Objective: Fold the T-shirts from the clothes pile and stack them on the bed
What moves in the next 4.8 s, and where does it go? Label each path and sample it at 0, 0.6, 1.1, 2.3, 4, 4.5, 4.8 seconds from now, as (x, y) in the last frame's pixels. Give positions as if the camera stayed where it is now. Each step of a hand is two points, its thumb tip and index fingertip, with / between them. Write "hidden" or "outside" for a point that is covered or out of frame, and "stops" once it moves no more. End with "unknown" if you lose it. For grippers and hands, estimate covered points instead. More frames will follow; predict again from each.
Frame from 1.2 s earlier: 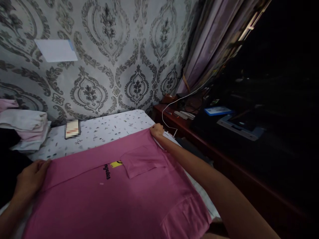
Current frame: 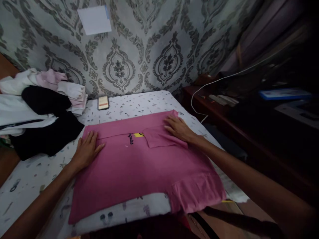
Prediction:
pink T-shirt: (142, 159) (144, 155) (144, 158) (144, 152) (132, 147) (141, 143) (145, 143)
left hand: (104, 144)/(99, 134) (148, 144)/(150, 146) (144, 146)/(146, 148) (95, 135)/(88, 125) unknown
right hand: (165, 127)/(163, 121) (180, 138)/(177, 134) (179, 147)/(177, 140) (159, 118)/(159, 115) (183, 119)/(183, 124) (210, 138)/(205, 143) (203, 145)/(203, 148)

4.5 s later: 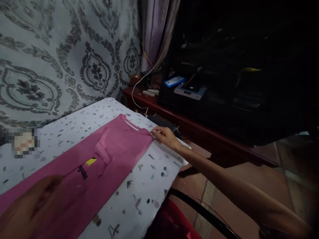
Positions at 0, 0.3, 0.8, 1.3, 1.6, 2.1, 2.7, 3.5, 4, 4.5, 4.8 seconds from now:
pink T-shirt: (95, 171) (98, 169) (101, 165) (103, 162) (102, 160) (100, 161) (98, 164) (102, 166) (95, 168) (91, 173) (90, 174)
right hand: (151, 130)/(151, 135) (150, 139)/(151, 141) (147, 134)/(147, 136) (152, 137)/(145, 130) (152, 134)/(146, 129) (152, 132)/(148, 131) (115, 135)/(115, 138) (103, 139)/(99, 133) (102, 139)/(99, 134) (99, 141)/(94, 137) (106, 129)/(108, 129)

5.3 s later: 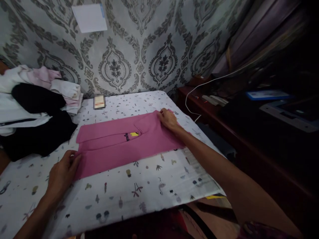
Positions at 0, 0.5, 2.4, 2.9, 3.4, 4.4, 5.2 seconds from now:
pink T-shirt: (132, 141) (134, 140) (132, 142) (135, 139) (136, 139) stops
left hand: (81, 155)/(78, 155) (73, 162)/(73, 155) unknown
right hand: (160, 113)/(159, 114) (167, 124)/(169, 121) (204, 124)/(193, 127) (197, 136)/(193, 132) (194, 137)/(190, 133) (195, 138)/(190, 136) (185, 130)/(181, 129)

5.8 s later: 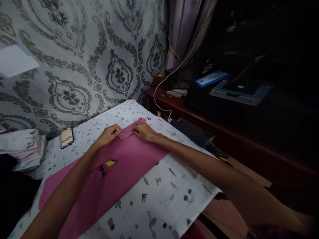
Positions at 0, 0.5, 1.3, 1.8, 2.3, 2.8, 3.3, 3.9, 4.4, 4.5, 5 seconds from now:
pink T-shirt: (112, 169) (111, 169) (117, 168) (115, 169) (115, 169) (114, 171) (111, 173) (111, 170) (109, 171) (107, 173) (106, 172)
left hand: (122, 134)/(122, 134) (121, 133)/(120, 130) (128, 141)/(128, 132) (125, 133)/(125, 133) (125, 131)/(124, 133) (120, 137)/(119, 131) (77, 204)/(72, 209) (54, 217)/(56, 211) (38, 229)/(39, 227) (36, 230)/(34, 233) (30, 236)/(32, 236)
right hand: (135, 131)/(134, 133) (137, 129)/(134, 129) (174, 147)/(172, 146) (172, 144)/(171, 147) (172, 144)/(170, 146) (171, 146)/(171, 148) (135, 147)/(133, 145) (124, 146)/(122, 140) (119, 162)/(115, 154) stops

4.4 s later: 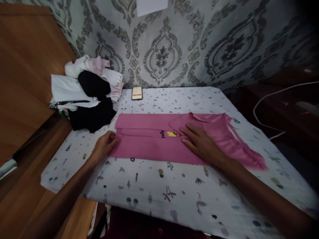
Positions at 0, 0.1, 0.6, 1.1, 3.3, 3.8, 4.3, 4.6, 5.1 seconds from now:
left hand: (118, 139)/(116, 138) (118, 138)/(115, 139) (113, 139)/(113, 140) (119, 139)/(119, 133) (122, 126)/(122, 129) (122, 118)/(123, 116) (132, 126)/(132, 117) (133, 131)/(133, 120) (136, 124)/(135, 115)
right hand: (183, 139)/(178, 130) (182, 139)/(178, 130) (183, 139)/(179, 130) (226, 135)/(225, 129) (225, 113)/(225, 111) (138, 130)/(136, 131) (138, 130)/(139, 125) (143, 130)/(145, 121) (158, 127)/(155, 128)

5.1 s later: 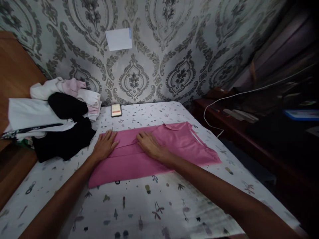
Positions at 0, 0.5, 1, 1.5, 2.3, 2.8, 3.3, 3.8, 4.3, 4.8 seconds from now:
pink T-shirt: (152, 153) (153, 152) (155, 148) (152, 151) (151, 150) (166, 147) (168, 147) (170, 148) (168, 146) (167, 150)
left hand: (118, 141)/(116, 132) (119, 141)/(116, 132) (96, 126)/(101, 123) (96, 138)/(99, 135) (102, 134)/(100, 132) (143, 124)/(139, 123) (147, 131)/(147, 130) (139, 141)/(141, 140) (144, 165)/(146, 155) (145, 154)/(140, 139)
right hand: (139, 141)/(136, 143) (134, 138)/(134, 137) (121, 142)/(123, 133) (94, 165)/(95, 161) (103, 174)/(99, 169) (148, 164)/(147, 156) (154, 162)/(154, 158) (158, 148)/(158, 151) (153, 139)/(154, 141) (151, 127)/(150, 129)

